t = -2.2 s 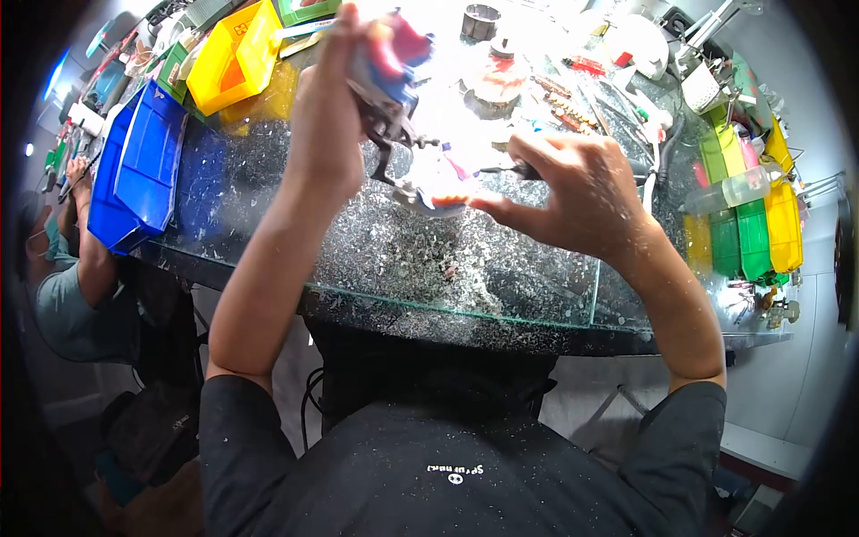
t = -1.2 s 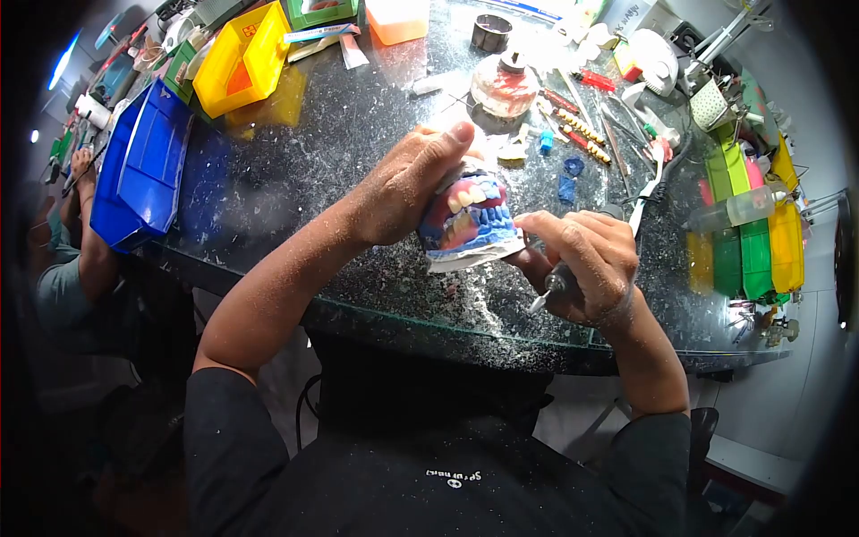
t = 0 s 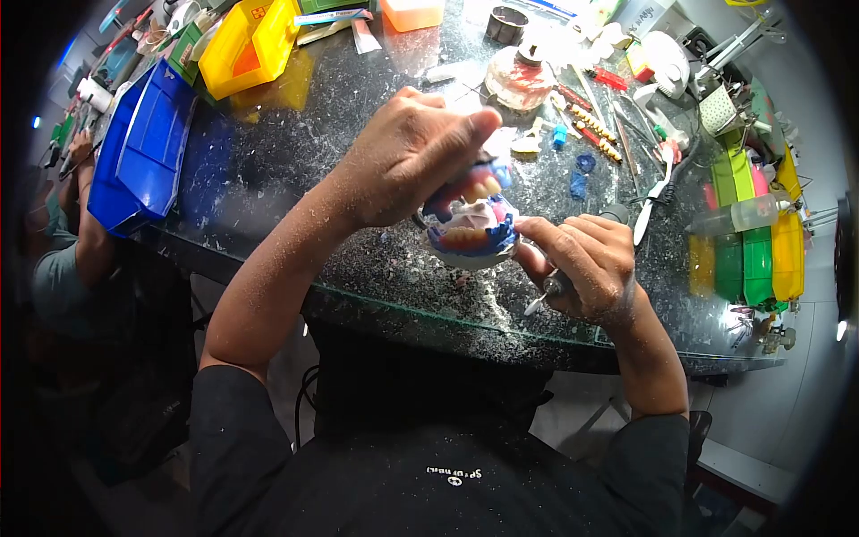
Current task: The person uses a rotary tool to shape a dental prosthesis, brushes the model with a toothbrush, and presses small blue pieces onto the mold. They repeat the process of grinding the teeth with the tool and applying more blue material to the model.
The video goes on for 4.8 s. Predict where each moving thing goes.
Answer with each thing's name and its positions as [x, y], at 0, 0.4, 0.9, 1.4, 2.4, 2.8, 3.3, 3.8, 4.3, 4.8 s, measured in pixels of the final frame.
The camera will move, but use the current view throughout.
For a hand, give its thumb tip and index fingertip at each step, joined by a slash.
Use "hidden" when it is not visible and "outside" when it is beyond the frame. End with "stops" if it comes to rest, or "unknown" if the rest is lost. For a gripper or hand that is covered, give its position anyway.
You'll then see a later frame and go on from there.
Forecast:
hinged dental articulator with denture models: [470, 212] [475, 205] [439, 139] [445, 133] [461, 136] [480, 139] [481, 141] stops
dark rotary tool handpiece: [561, 279] [568, 274] [675, 102] [681, 114] stops
small squarish blue piece: [578, 185] [578, 185] [578, 185] [579, 184] [480, 176] [496, 176] [498, 179] [493, 178] [496, 176] [522, 179]
left hand: [490, 125]/[466, 173] [488, 124]/[480, 161] [363, 49]/[432, 76] [367, 46]/[435, 70] [483, 126]/[452, 94] [509, 160]/[468, 100] [504, 164]/[472, 112] stops
right hand: [528, 252]/[528, 217] [529, 262]/[533, 220] [651, 70]/[650, 58] [592, 179]/[594, 170] [511, 229]/[495, 182] [506, 248]/[502, 176] [500, 244]/[495, 189] [505, 246]/[494, 190] [500, 250]/[492, 195] [498, 248]/[494, 192]

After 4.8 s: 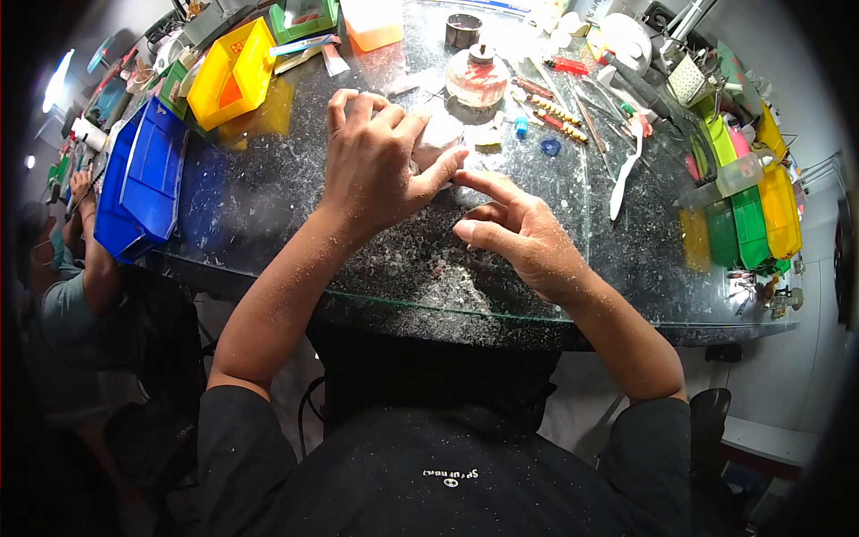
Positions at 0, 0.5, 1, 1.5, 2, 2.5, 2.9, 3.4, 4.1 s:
hinged dental articulator with denture models: [438, 142] [394, 139] [385, 134] [361, 139] [360, 142] stops
dark rotary tool handpiece: [640, 87] [640, 87] [630, 75] [510, 159] [525, 165] [527, 153] stops
small squarish blue piece: [483, 166] [504, 166] stops
left hand: [458, 154]/[425, 112] [325, 92]/[337, 95] [313, 74]/[373, 87] [300, 59]/[360, 98] [304, 74]/[351, 94] [303, 62]/[359, 114] [301, 58]/[361, 116] [304, 64]/[361, 117] [309, 74]/[363, 99]
right hand: [460, 230]/[456, 182] [550, 159]/[548, 134] [629, 83]/[624, 55] [464, 175]/[477, 160] [400, 226]/[459, 194] [404, 221]/[449, 190] stops

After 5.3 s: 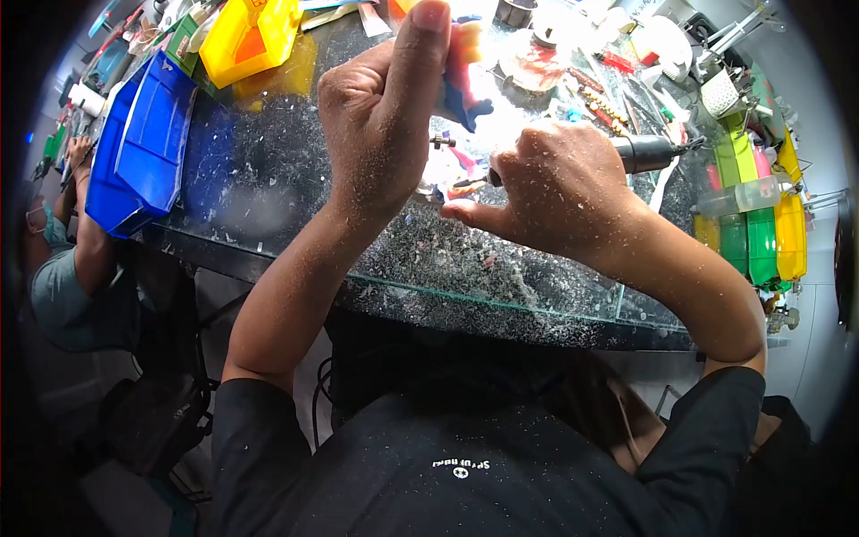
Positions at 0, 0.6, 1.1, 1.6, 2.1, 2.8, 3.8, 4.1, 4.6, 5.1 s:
hinged dental articulator with denture models: [454, 124] [450, 122] [417, 195] [427, 200] [427, 200] [427, 201] [420, 91] [397, 68] [392, 81] [368, 70]
dark rotary tool handpiece: [615, 156] [617, 166] [592, 207] [593, 210] [593, 209] [592, 212] [677, 91] [688, 93] stops
white toothbrush: [663, 183] [663, 183] [663, 183] [663, 183] [663, 183] [663, 183] [663, 183] [696, 162] [567, 124] [555, 165]
left hand: [405, 15]/[445, 80] [408, 18]/[440, 53] [377, 243]/[362, 159] [405, 261]/[370, 166] unknown
right hand: [467, 208]/[513, 183] [465, 211]/[521, 183] [471, 220]/[534, 198] [474, 220]/[535, 204] [474, 220]/[535, 205] [473, 222]/[532, 206] [653, 57]/[653, 52] [675, 127]/[691, 145] [563, 191]/[569, 153] [589, 201]/[580, 171]

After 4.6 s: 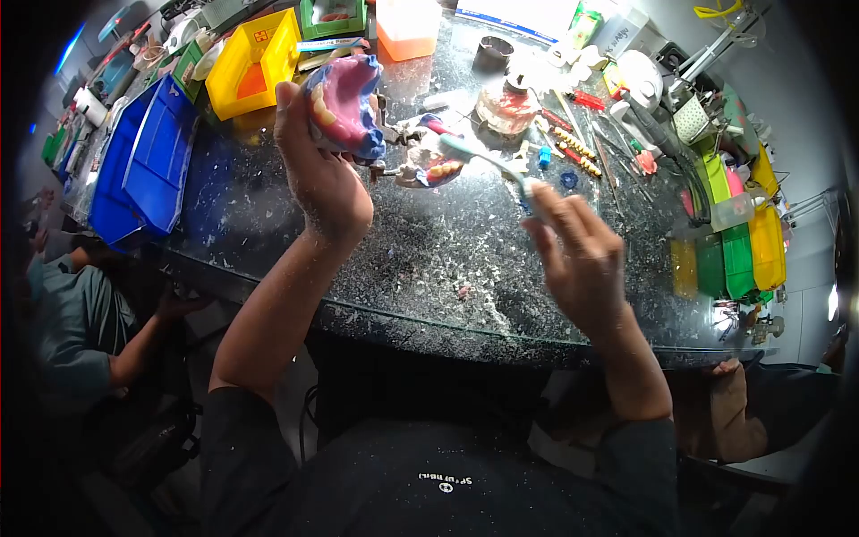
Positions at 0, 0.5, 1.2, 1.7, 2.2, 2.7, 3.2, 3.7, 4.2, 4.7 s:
hinged dental articulator with denture models: [378, 129] [358, 120] [485, 137] [514, 194] [467, 154] [456, 179] [454, 177] [466, 183] [481, 167] [483, 165]
white toothbrush: [507, 172] [515, 202] [637, 215] stops
small squarish blue piece: [526, 201] [526, 201] [526, 201] [526, 201] [526, 201] [529, 202] [555, 197] [561, 193] [523, 208] [487, 196]
left hand: [312, 121]/[298, 88] [243, 90]/[300, 59] [399, 57]/[466, 78] [489, 118]/[495, 185] [459, 205]/[493, 111] [415, 221]/[478, 136] [411, 229]/[474, 131] [466, 187]/[467, 138] [520, 176]/[476, 121] [513, 178]/[469, 127]
right hand: [527, 225]/[531, 191] [553, 233]/[543, 206] [488, 239]/[586, 136] [493, 260]/[571, 176] [575, 181]/[574, 171] [540, 197]/[539, 192] [561, 200]/[558, 185] [570, 195]/[561, 187] [538, 216]/[533, 210] [502, 200]/[505, 190]

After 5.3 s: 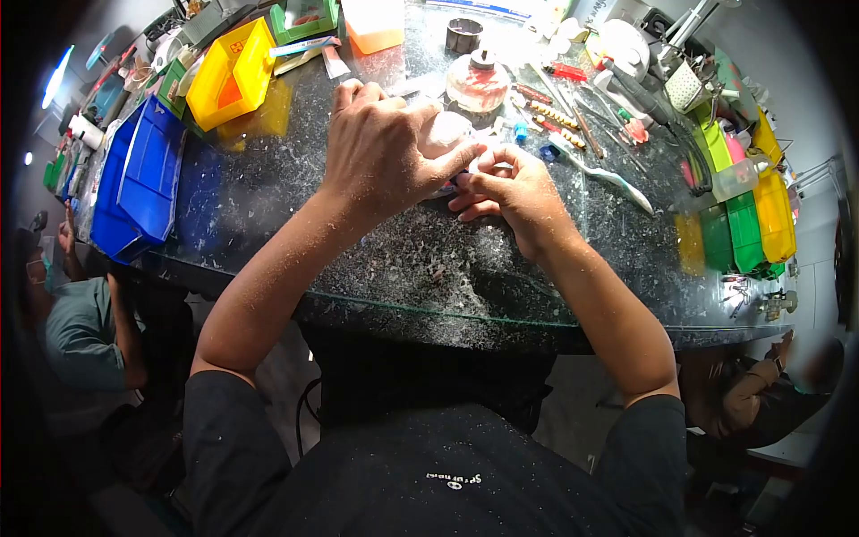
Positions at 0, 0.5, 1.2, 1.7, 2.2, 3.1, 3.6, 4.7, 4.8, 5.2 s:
hinged dental articulator with denture models: [444, 142] [447, 146] [444, 145] [446, 150] [396, 138] [400, 132] [405, 132] stops
dark rotary tool handpiece: [636, 91] [636, 91] [636, 91] [636, 91] [636, 91] [527, 161] [557, 169] stops
small squarish blue piece: [452, 181] hidden hidden hidden [516, 194] [516, 194] hidden hidden hidden hidden
left hand: [469, 151]/[426, 118] [474, 162]/[429, 125] [469, 157]/[430, 119] [469, 162]/[428, 132] [312, 99]/[368, 80] [385, 56]/[420, 70] [385, 75]/[418, 91] [391, 79]/[421, 88] stops
right hand: [464, 174]/[473, 170] [465, 178]/[471, 169] [466, 177]/[468, 169] [462, 176]/[470, 172] [594, 119]/[583, 101] [467, 183]/[490, 162] [423, 219]/[478, 194] [417, 225]/[476, 200] [415, 223]/[472, 197] [425, 222]/[470, 196]

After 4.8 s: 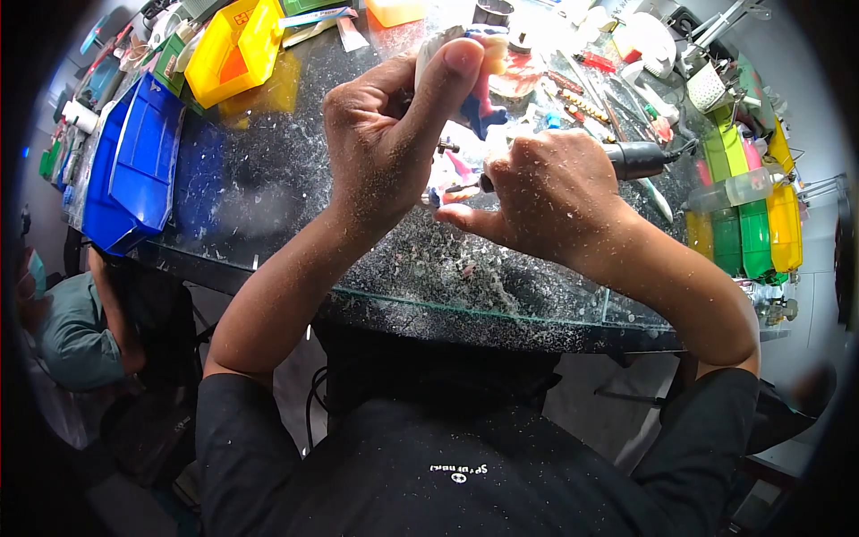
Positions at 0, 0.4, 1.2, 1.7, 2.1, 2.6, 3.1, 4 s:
hinged dental articulator with denture models: [464, 128] [464, 127] [466, 128] [463, 129] [464, 130] [465, 131] [464, 132] [422, 156]
dark rotary tool handpiece: [604, 164] [604, 164] [604, 165] [599, 165] [600, 165] [599, 165] [600, 165] [590, 202]
left hand: [458, 60]/[473, 72] [459, 59]/[473, 73] [465, 61]/[475, 71] [459, 61]/[469, 75] [459, 55]/[477, 72] [462, 58]/[473, 77] [463, 62]/[476, 75] [411, 165]/[397, 114]
right hand: [452, 218]/[510, 191] [461, 216]/[508, 190] [464, 220]/[513, 193] [460, 218]/[507, 191] [463, 219]/[507, 191] [461, 216]/[507, 188] [464, 219]/[507, 190] [464, 222]/[534, 201]

